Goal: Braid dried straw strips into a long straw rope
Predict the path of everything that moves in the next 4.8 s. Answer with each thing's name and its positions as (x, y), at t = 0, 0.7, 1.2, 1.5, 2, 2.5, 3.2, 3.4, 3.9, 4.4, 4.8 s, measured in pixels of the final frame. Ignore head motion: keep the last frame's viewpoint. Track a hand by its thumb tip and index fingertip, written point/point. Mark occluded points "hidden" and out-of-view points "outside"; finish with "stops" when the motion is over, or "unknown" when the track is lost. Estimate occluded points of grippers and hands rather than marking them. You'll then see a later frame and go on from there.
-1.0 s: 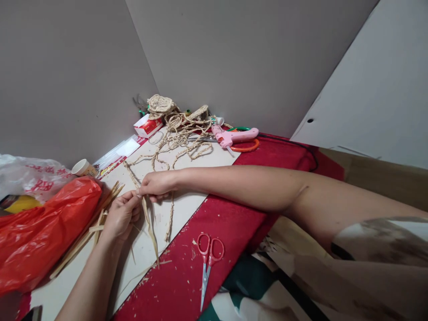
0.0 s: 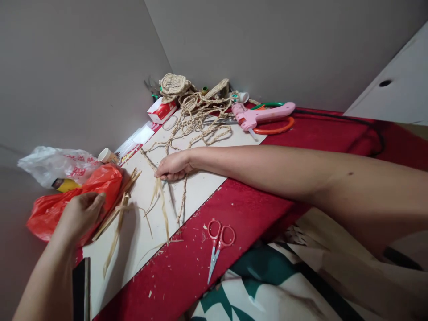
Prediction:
thin straw strip: hidden (131, 212) (133, 187) (152, 187) (160, 190) (158, 200) hidden hidden hidden hidden hidden
left hand: (110, 196)/(104, 211) (115, 203)/(111, 205) (134, 187)/(131, 184) (159, 181)/(153, 180) (157, 179)/(154, 183) (157, 185)/(154, 185) (162, 183)/(148, 164) (163, 184)/(150, 163) (145, 178)/(138, 169) (158, 182)/(152, 187) (162, 186)/(159, 180)

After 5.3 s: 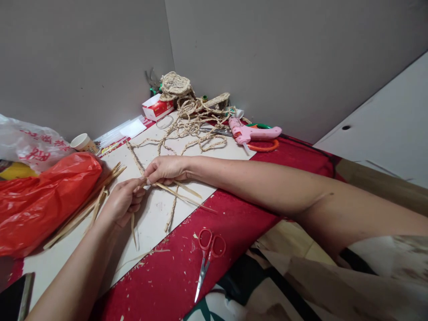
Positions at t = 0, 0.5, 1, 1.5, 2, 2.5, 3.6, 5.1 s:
left hand: (147, 180)/(137, 192) (146, 182)/(145, 188) (148, 183)/(147, 189) (151, 183)/(147, 192) (151, 184)/(144, 194) (149, 182)/(146, 190) (161, 200)/(157, 199) (151, 183)/(146, 193)
right hand: (149, 185)/(147, 185) (148, 185)/(147, 183) (151, 179)/(150, 180) (151, 192)/(156, 197) (151, 201)/(154, 202) (138, 177)/(152, 190) (148, 188)/(156, 184) (151, 190)/(155, 197)

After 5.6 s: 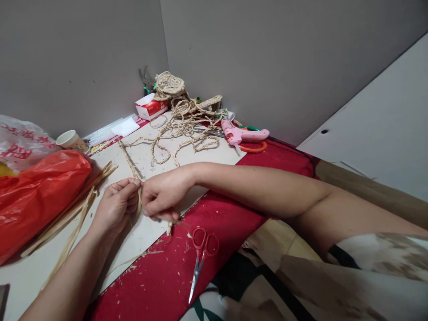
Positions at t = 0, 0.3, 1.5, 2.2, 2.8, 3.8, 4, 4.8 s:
braided straw rope: (130, 162) (130, 162) (129, 164) (130, 163) (129, 164) (132, 181) (133, 184) (123, 164)
long wide straw strip: (71, 238) (71, 238) (71, 238) (71, 238) (71, 238) (13, 293) (61, 241) (167, 251)
left hand: (143, 183)/(138, 192) (142, 182)/(138, 189) (153, 208)/(150, 204) (140, 182)/(140, 194) (143, 184)/(138, 195) unknown
right hand: (149, 218)/(162, 223) (133, 168)/(145, 177) (137, 191)/(148, 188) (140, 187)/(142, 193) (143, 189)/(147, 196) (63, 212)/(70, 213) (70, 184)/(66, 179) (151, 210)/(154, 208)

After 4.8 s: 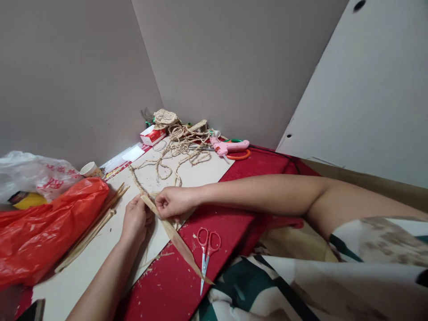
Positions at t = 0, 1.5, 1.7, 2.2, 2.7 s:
long wide straw strip: (175, 238) (178, 252) (178, 251) (176, 253) (177, 241)
left hand: (152, 196)/(148, 205) (147, 192)/(148, 199) stops
right hand: (162, 217)/(164, 215) (151, 218)/(157, 216) (154, 214)/(155, 213) (152, 218)/(156, 214) (156, 210)/(160, 206)

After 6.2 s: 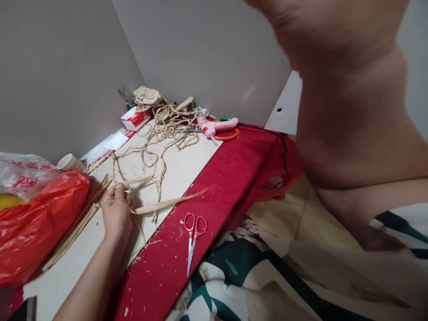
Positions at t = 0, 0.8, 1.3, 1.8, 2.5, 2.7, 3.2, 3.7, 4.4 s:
braided straw rope: (114, 169) (111, 159) (117, 168) (121, 169) stops
long wide straw strip: (164, 204) (108, 212) (168, 162) (161, 185) (157, 186) (158, 186) (154, 186) (152, 189) (153, 191)
broad pale husk piece: hidden (29, 258) (62, 270) stops
left hand: (125, 181)/(126, 191) (134, 187)/(123, 200) (130, 183)/(129, 191) (132, 183)/(129, 193) (133, 182)/(131, 193) (134, 182)/(131, 193) (135, 182)/(133, 191) (135, 181)/(133, 189) unknown

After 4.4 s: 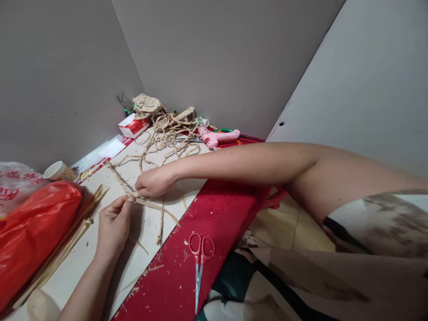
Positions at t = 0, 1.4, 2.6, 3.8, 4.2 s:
braided straw rope: (121, 180) (113, 187) (125, 181) stops
long wide straw strip: (154, 206) (143, 242) (147, 243) (137, 260) (142, 255)
right hand: (140, 196)/(146, 199) (121, 182)/(131, 187) (134, 205)/(140, 206) (138, 206)/(141, 208) (144, 203)/(146, 210)

